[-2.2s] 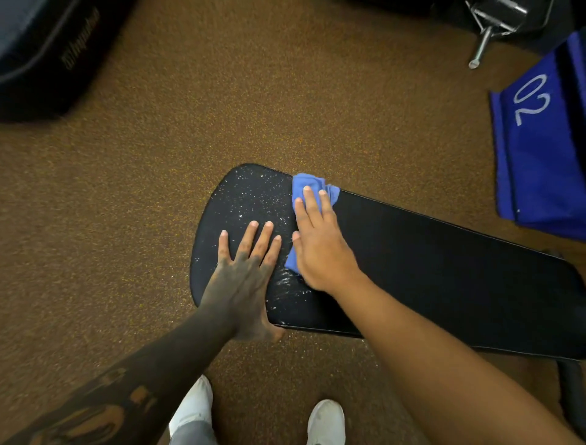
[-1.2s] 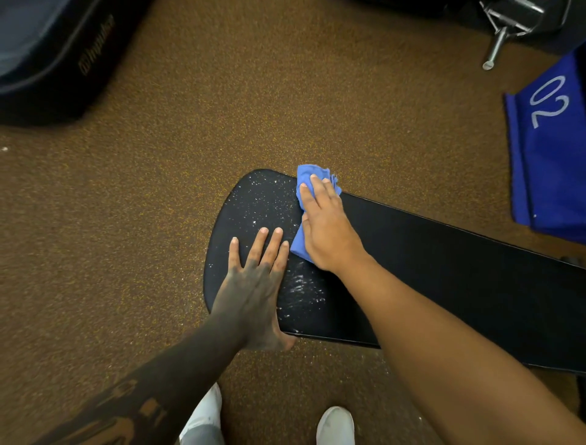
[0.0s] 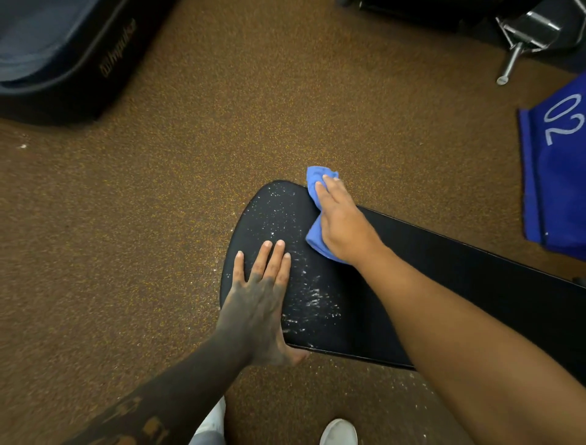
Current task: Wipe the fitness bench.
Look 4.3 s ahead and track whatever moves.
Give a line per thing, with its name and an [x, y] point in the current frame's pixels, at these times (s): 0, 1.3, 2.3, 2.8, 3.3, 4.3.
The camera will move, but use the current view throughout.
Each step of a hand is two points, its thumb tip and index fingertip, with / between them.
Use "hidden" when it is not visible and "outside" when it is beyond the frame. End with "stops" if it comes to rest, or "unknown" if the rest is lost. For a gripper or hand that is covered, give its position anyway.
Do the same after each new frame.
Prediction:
blue towel: [320, 215] [276, 223] [270, 227] [273, 223] [271, 250] [250, 287]
left hand: [316, 350]/[284, 250] [242, 250]/[231, 227] [227, 244]/[236, 229] [217, 242]/[237, 229] [219, 242]/[237, 230] [230, 246]/[258, 247]
right hand: [330, 211]/[322, 186] [278, 225]/[270, 198] [275, 225]/[261, 209] [280, 221]/[266, 204] [262, 231]/[263, 192] [250, 286]/[244, 256]

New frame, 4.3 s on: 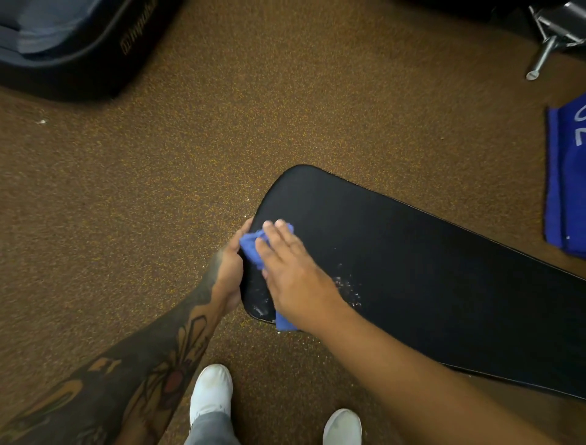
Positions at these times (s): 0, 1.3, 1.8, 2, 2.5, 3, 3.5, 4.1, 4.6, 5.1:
blue towel: [270, 271] [254, 284] [261, 292] [279, 268] [306, 269] [310, 290] [337, 263] [343, 291] [340, 295] [273, 297]
left hand: [251, 228]/[279, 231] [199, 233]/[251, 236] [215, 230]/[254, 230] [222, 232]/[257, 231] [225, 231]/[255, 230] [256, 222]/[260, 224] [253, 227]/[256, 217] [253, 225]/[257, 218] [253, 230]/[254, 220] [256, 228]/[253, 222]
right hand: [270, 270]/[265, 240] [255, 286]/[238, 266] [265, 295]/[251, 266] [290, 256]/[281, 231] [317, 258]/[294, 237] [305, 279]/[305, 244] [337, 285]/[333, 246] [330, 305]/[329, 263] [329, 308]/[329, 268] [271, 322]/[273, 280]

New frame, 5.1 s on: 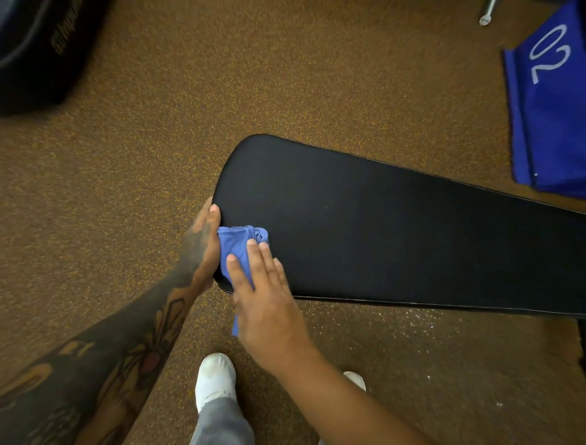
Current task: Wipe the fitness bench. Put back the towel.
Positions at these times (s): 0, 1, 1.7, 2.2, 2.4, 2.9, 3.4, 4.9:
blue towel: [244, 269] [331, 211] [311, 241] [326, 213] [386, 161] hidden hidden outside
left hand: [217, 204]/[217, 201] [212, 204]/[223, 192] [317, 249]/[285, 236] [307, 232]/[289, 227] [342, 162]/[323, 137] unknown
right hand: [246, 293]/[241, 252] [331, 224]/[336, 197] [306, 196]/[310, 176] [340, 172]/[358, 166] [432, 107]/[456, 104] unknown

